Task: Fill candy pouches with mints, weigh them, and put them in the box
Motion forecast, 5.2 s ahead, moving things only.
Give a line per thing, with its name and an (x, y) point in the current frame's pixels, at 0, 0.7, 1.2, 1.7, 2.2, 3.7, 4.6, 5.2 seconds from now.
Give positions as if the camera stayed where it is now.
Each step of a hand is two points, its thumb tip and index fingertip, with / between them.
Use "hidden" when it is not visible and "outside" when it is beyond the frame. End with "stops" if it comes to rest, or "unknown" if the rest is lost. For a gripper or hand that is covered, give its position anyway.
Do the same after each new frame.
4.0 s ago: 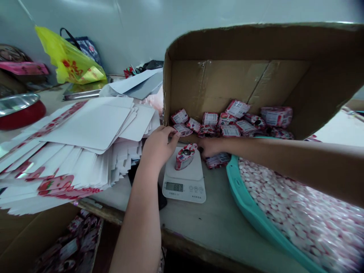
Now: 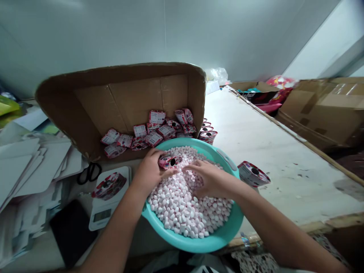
red and pink candy pouch: (169, 162) (169, 165) (169, 165) (170, 164) (173, 168) (170, 167) (164, 165) (163, 165)
handful of pink-white mints: (195, 180) (190, 157) (185, 157) (192, 163) (198, 168) (196, 174) hidden hidden
left hand: (175, 167)/(167, 153) (175, 172)/(173, 159) (176, 171)/(173, 161) (173, 171)/(171, 159) (173, 174)/(171, 162) (175, 174)/(169, 163) (170, 172)/(165, 162) (171, 171)/(165, 163)
right hand: (196, 194)/(182, 169) (185, 167)/(183, 162) (179, 169)/(175, 158) (196, 207)/(187, 174) (191, 176)/(189, 169) (194, 183)/(189, 174) (172, 163)/(168, 162) (176, 162)/(166, 166)

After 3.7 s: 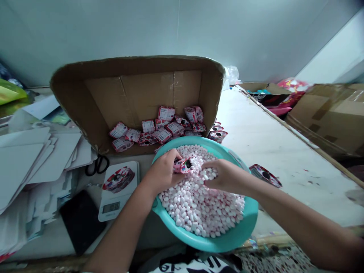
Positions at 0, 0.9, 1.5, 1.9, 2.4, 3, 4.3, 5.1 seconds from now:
handful of pink-white mints: (208, 174) hidden hidden hidden (205, 187) (191, 158) hidden hidden
left hand: (188, 173)/(182, 161) (183, 170)/(178, 160) (185, 169)/(178, 161) (184, 167)/(176, 160) (184, 168)/(177, 159) (183, 169)/(178, 160) (183, 170)/(183, 158) (186, 170)/(179, 151)
right hand: (206, 183)/(200, 174) (187, 162)/(182, 160) (191, 161)/(181, 164) (199, 197)/(191, 168) (205, 194)/(194, 182) (189, 165)/(184, 156) (190, 171)/(181, 171) (184, 169)/(183, 151)

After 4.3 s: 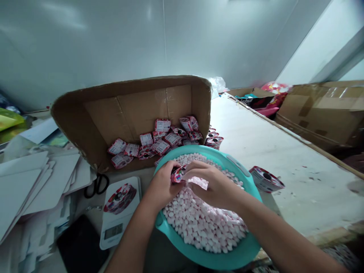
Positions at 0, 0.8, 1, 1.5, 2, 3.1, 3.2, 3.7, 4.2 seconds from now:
red and pink candy pouch: (120, 199) (120, 199) (120, 199) (122, 195) (116, 164) (124, 170) (124, 171) (124, 171) (121, 170)
red and pink candy pouch: (179, 174) (181, 171) (181, 193) (193, 169) (194, 164) (192, 159) (193, 159) (192, 161) (186, 160)
left hand: (185, 182)/(183, 168) (188, 181)/(178, 163) (174, 190)/(178, 183) (126, 196)/(121, 185) (121, 166)/(114, 158) (129, 171)/(122, 162) (130, 172)/(123, 162) (130, 172)/(123, 164) (126, 173)/(121, 164)
right hand: (192, 182)/(183, 183) (185, 180)/(182, 162) (187, 194)/(180, 176) (193, 172)/(190, 161) (198, 166)/(196, 156) (198, 161)/(213, 159) (199, 162)/(216, 157) (198, 164)/(200, 153) (195, 163)/(190, 150)

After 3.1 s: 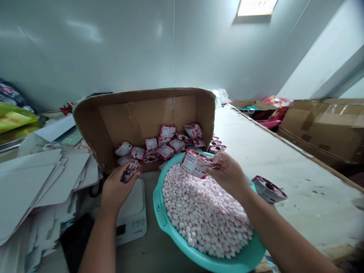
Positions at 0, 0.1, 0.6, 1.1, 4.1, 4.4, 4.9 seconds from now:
red and pink candy pouch: (131, 171) (131, 172) (130, 172) (128, 171) (128, 190) (118, 190) (83, 181)
red and pink candy pouch: (197, 164) (198, 164) (197, 166) (192, 164) (184, 183) (169, 180) (118, 203)
right hand: (203, 166)/(216, 165) (204, 167)/(220, 163) (202, 168)/(204, 159) (200, 167)/(195, 155) (185, 189)/(179, 174) (166, 188)/(167, 172) (124, 206)/(114, 182)

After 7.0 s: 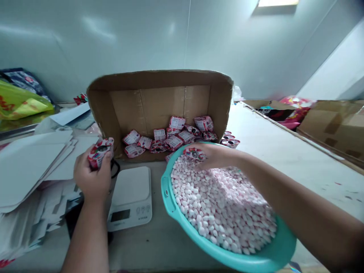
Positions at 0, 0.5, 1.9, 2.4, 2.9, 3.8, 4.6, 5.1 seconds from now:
red and pink candy pouch: (101, 152) (110, 152) (113, 153) (118, 153) (115, 152) stops
red and pink candy pouch: (195, 155) (200, 153) (199, 146) (199, 147) (200, 148) (200, 144) (200, 145) (201, 140)
left hand: (109, 153)/(97, 144) (117, 155)/(103, 143) (118, 153)/(108, 145) (123, 154)/(114, 146) (120, 153)/(111, 145) (117, 154)/(108, 146) stops
right hand: (197, 166)/(185, 148) (198, 151)/(194, 151) (202, 154)/(190, 140) (205, 153)/(191, 140) (205, 152)/(192, 139) (207, 152)/(192, 139) (206, 151)/(192, 138) (208, 148)/(192, 138)

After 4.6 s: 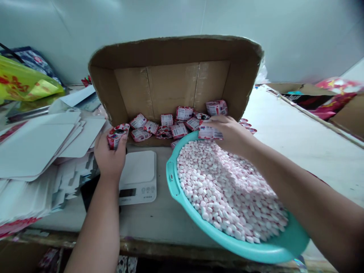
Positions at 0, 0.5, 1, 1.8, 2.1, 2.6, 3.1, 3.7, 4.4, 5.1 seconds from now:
red and pink candy pouch: (118, 136) (117, 135) (122, 137) (120, 136) (119, 136) (118, 136) (115, 136) (105, 138) (93, 138) (99, 136)
red and pink candy pouch: (210, 131) (212, 126) (210, 130) (208, 134) (209, 131) (208, 133) (210, 121) (172, 141) (133, 163) (134, 161)
left hand: (124, 137)/(113, 128) (125, 137)/(112, 128) (128, 137)/(119, 129) (126, 136)/(117, 128) (126, 136)/(116, 127) (125, 137)/(115, 128) (121, 137)/(112, 129) (108, 137)/(101, 130) (96, 136)/(89, 131) (101, 134)/(93, 130)
right hand: (216, 138)/(202, 124) (218, 135)/(202, 123) (216, 137)/(201, 125) (215, 140)/(201, 124) (214, 139)/(201, 122) (214, 140)/(203, 121) (207, 130)/(211, 111) unknown

